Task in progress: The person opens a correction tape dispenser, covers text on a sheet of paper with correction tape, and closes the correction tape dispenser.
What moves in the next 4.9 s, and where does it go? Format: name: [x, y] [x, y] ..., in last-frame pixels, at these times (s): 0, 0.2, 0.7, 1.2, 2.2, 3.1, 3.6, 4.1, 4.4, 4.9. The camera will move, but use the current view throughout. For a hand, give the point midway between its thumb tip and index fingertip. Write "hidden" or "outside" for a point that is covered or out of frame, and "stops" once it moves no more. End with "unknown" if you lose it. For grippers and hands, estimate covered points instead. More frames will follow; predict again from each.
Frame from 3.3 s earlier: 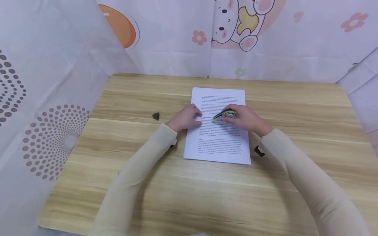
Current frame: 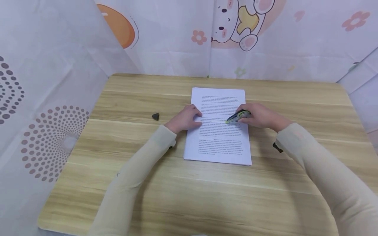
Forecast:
black and green correction tape dispenser: [239, 116] [239, 117] [242, 117] [246, 116] [252, 115] [254, 117] [257, 116] stops
left hand: [200, 120] [200, 120] [200, 121] [200, 120] [196, 117] [186, 117] [176, 116] [161, 113] [153, 114] [152, 117]
right hand: [238, 118] [238, 119] [239, 120] [243, 118] [248, 116] [252, 117] [255, 117] stops

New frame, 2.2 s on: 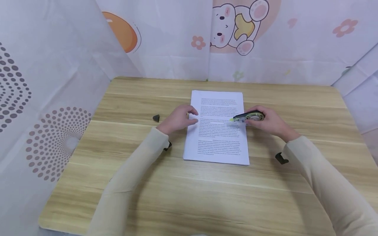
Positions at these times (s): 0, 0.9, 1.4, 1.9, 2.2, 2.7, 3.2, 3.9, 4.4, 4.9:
black and green correction tape dispenser: [249, 117] [251, 118] [254, 117] [255, 118] [254, 118] [254, 120] [255, 120] [258, 119] [262, 122] [260, 122]
small dark dispenser cap: [157, 118] [157, 118] [157, 118] [157, 118] [157, 118] [156, 118] [156, 118] [164, 111] [169, 116] [177, 117]
left hand: [196, 118] [186, 118] [176, 117] [161, 114] [154, 116] [153, 118] [155, 118] [163, 112] [168, 116] [176, 118]
right hand: [246, 117] [249, 118] [252, 118] [252, 119] [251, 119] [252, 120] [252, 120] [255, 118] [261, 122] [258, 122]

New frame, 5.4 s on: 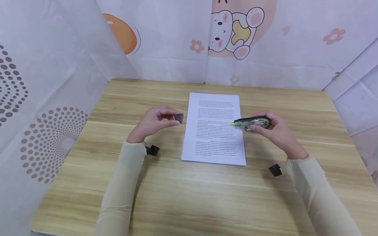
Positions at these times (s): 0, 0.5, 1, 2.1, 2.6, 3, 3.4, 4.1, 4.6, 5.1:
black and green correction tape dispenser: [253, 123] [249, 122] [246, 122] [237, 121] [233, 121] [231, 121] [228, 122] stops
small dark dispenser cap: [179, 118] [184, 119] [187, 120] [194, 120] [198, 121] [200, 122] [203, 123] [204, 124] stops
left hand: [178, 119] [183, 120] [186, 120] [194, 121] [197, 122] [200, 123] [202, 124] [204, 125] [206, 124] [207, 123]
right hand: [252, 124] [248, 122] [243, 122] [235, 120] [232, 120] [229, 121] [227, 121] [224, 121] stops

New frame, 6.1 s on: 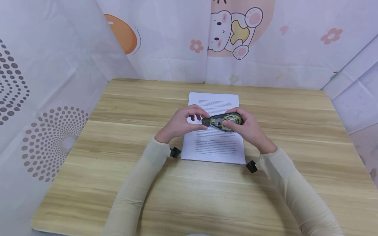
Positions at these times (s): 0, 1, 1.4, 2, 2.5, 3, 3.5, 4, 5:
black and green correction tape dispenser: [226, 121] [226, 122] [225, 123] [224, 124] [224, 125] [225, 125] [228, 125] [242, 118] [257, 113]
small dark dispenser cap: [206, 122] [207, 122] [206, 123] [205, 123] [204, 123] [206, 121] [211, 117] [225, 109] [245, 101]
left hand: [208, 122] [208, 123] [208, 123] [207, 124] [206, 124] [207, 122] [204, 119] [201, 126] [198, 136]
right hand: [223, 119] [223, 120] [223, 120] [223, 121] [223, 123] [223, 120] [228, 118] [242, 112] [261, 108]

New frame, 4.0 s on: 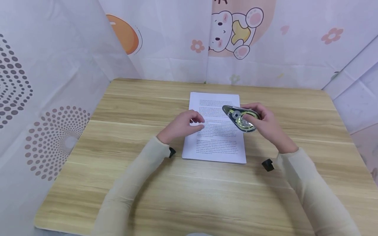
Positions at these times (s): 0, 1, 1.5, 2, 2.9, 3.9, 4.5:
black and green correction tape dispenser: [243, 118] [258, 113] [268, 111] [272, 110] stops
small dark dispenser cap: [226, 109] [246, 100] [261, 98] [267, 98] [271, 96] [275, 98] [272, 100]
left hand: [202, 126] [199, 135] stops
right hand: [242, 112] [262, 107] [273, 106] [278, 106] [281, 103] stops

